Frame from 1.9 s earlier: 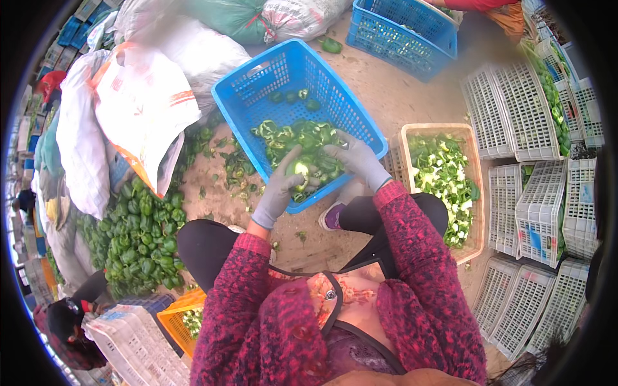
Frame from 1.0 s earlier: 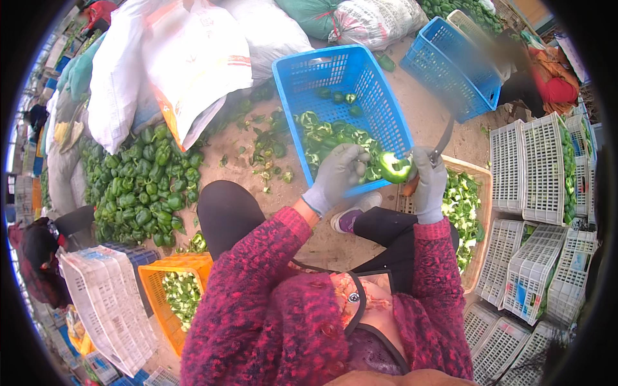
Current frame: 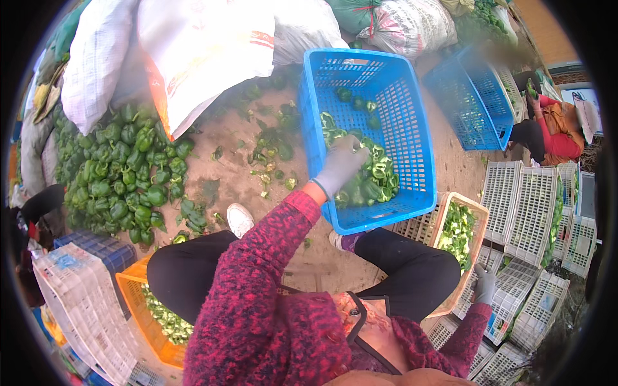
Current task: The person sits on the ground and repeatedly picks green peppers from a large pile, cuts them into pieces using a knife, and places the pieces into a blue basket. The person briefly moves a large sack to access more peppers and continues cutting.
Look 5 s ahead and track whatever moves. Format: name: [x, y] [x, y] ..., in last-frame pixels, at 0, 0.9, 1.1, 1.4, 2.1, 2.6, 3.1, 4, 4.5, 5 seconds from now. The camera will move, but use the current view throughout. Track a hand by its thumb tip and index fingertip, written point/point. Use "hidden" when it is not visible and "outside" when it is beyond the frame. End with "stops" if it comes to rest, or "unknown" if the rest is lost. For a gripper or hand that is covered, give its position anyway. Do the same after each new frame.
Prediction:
curved knife with wooden handle: [444, 195] [439, 201] [435, 197] [435, 201] [402, 212] [389, 222] [388, 207] hidden hidden hidden
green pepper: hidden hidden hidden [277, 91] [382, 212] [361, 186] [371, 184] [384, 185] [384, 194] [382, 196]
left hand: [365, 148]/[356, 147] [272, 98]/[262, 90] [286, 85]/[276, 71] [283, 95]/[273, 87] [379, 235]/[374, 192] [357, 196]/[352, 179] [368, 196]/[366, 176] [375, 200]/[381, 172] [385, 186]/[378, 188] [378, 186]/[381, 189]
right hand: [479, 263]/[479, 264] [436, 200]/[422, 198] [432, 199]/[416, 202] [430, 204]/[415, 204] [399, 223]/[376, 210] [385, 228]/[381, 219] [381, 210]/[380, 199] [395, 194]/[397, 172] [383, 206]/[383, 191] [377, 203]/[384, 190]

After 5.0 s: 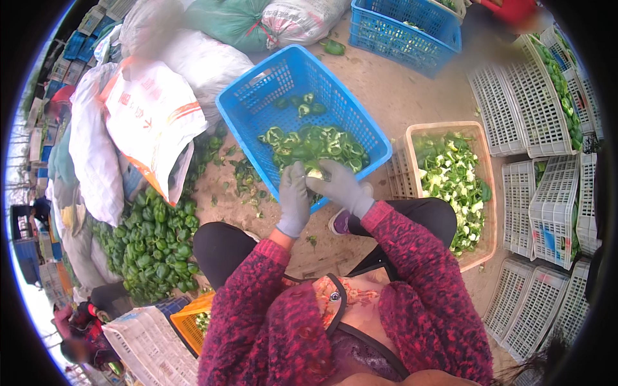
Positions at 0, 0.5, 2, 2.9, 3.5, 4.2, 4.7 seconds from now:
curved knife with wooden handle: hidden [370, 155] [371, 149] [334, 149] [307, 172] [290, 196] [298, 187]
green pepper: [313, 172] [322, 150] hidden hidden hidden hidden hidden
green pepper: hidden hidden hidden [232, 158] [296, 172] [290, 167] [295, 170]
left hand: [296, 166]/[306, 167] [304, 143]/[319, 139] [208, 146]/[203, 146] [215, 161]/[219, 145] [269, 186]/[292, 172] [258, 174]/[265, 159] [258, 172]/[270, 160]
right hand: [309, 181]/[319, 165] [386, 130]/[363, 138] [375, 145]/[364, 156] [329, 155]/[326, 155] [297, 186]/[294, 183] [287, 198]/[290, 208] [288, 191]/[294, 200]

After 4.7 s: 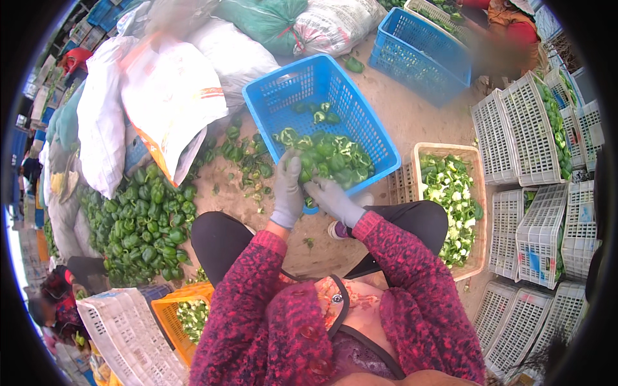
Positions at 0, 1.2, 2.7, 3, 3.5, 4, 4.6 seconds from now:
curved knife with wooden handle: [315, 180] [336, 160] [354, 177] [363, 173] [362, 173] [333, 172] [323, 199]
green pepper: [309, 168] [323, 182] [340, 166] [346, 168] [326, 157] stops
green pepper: hidden hidden hidden hidden hidden [233, 155] [300, 170]
left hand: [286, 156]/[294, 150] [325, 170]/[326, 179] [318, 167]/[323, 173] [350, 158]/[348, 151] [220, 155]/[224, 156] [239, 154]/[231, 150] [301, 183]/[291, 156]
right hand: [306, 182]/[308, 193] [324, 173]/[338, 162] [358, 149]/[350, 153] [360, 156]/[356, 155] [351, 178]/[342, 171] [322, 179]/[320, 180] [317, 211]/[311, 208]

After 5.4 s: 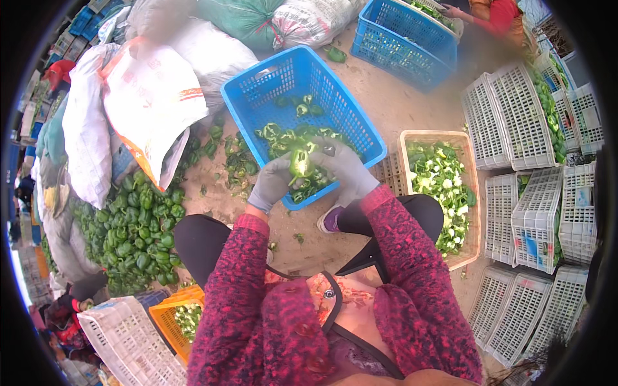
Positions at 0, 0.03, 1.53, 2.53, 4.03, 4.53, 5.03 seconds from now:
curved knife with wooden handle: [326, 150] [322, 149] [338, 151] [338, 158] [274, 169] [291, 200] [301, 181]
green pepper: [302, 161] [303, 166] [317, 159] [310, 150] stops
green pepper: hidden hidden hidden hidden [242, 162] [270, 177] [281, 170]
left hand: [287, 164]/[304, 146] [290, 164]/[307, 147] [322, 164]/[316, 172] [132, 272]/[145, 262] [218, 148]/[232, 149] [244, 181]/[262, 175] [271, 167]/[275, 160]
right hand: [315, 159]/[314, 152] [313, 160]/[313, 152] [323, 150]/[323, 145] [328, 137]/[329, 138] [277, 179]/[277, 168] [290, 208]/[293, 212] [294, 188]/[298, 191]

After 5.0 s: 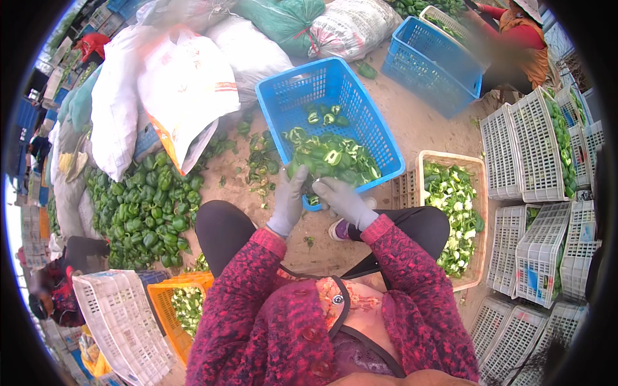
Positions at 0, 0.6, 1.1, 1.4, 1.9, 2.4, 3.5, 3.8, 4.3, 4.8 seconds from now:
curved knife with wooden handle: [322, 183] [339, 150] [347, 148] [373, 157] [357, 163] [365, 142] [322, 156] [324, 160] [329, 167] [330, 174]
orange plastic crate: [182, 307] [182, 307] [182, 307] [182, 307] [182, 307] [182, 307] [188, 318] [187, 305] [183, 276] [183, 276]
green pepper: [302, 172] [317, 172] [326, 170] [353, 157] [340, 161] [333, 158] stops
left hand: [297, 165]/[301, 160] [315, 169]/[317, 162] [319, 176]/[322, 161] [318, 166]/[318, 151] [336, 156]/[343, 171] [261, 157]/[280, 164] [222, 295]/[220, 295] [232, 287]/[229, 287] [194, 235]/[198, 237] [207, 235]/[207, 231]
right hand: [315, 188]/[317, 192] [328, 159]/[325, 163] [339, 151]/[337, 161] [358, 146]/[357, 153] [342, 163]/[348, 159] [353, 144]/[357, 147] [316, 160]/[319, 164] [317, 173]/[323, 172] [321, 175]/[325, 176] [323, 187]/[326, 181]

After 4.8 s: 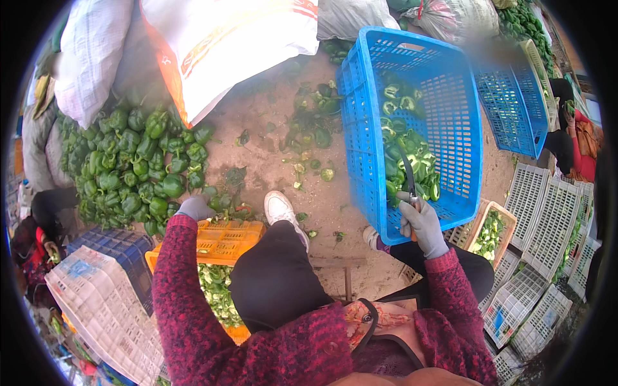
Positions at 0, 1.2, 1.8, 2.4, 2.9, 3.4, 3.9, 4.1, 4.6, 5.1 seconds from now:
curved knife with wooden handle: [412, 196] [434, 191] [433, 231] [418, 211] [429, 200] [449, 203] [465, 189] [463, 196] [464, 192] [483, 184]
green pepper: hidden [216, 131] [430, 210] [431, 202] [420, 182] [427, 214] [449, 188] [444, 195] [443, 195] [470, 166]
left hand: [214, 212]/[212, 202] [219, 125]/[212, 131] [429, 240]/[425, 169] [434, 203]/[435, 162] [425, 168]/[411, 135] [439, 168]/[452, 191] [449, 199]/[429, 219] [442, 200]/[427, 222] [445, 211]/[438, 211] [398, 226]/[387, 217]
right hand: [401, 211]/[401, 197] [421, 197]/[415, 190] [423, 257]/[409, 236] [412, 225]/[408, 211] [431, 193]/[416, 197] [440, 222]/[436, 195] [453, 202]/[451, 187] [451, 212]/[450, 186] [456, 199]/[442, 189] [484, 186]/[468, 172]

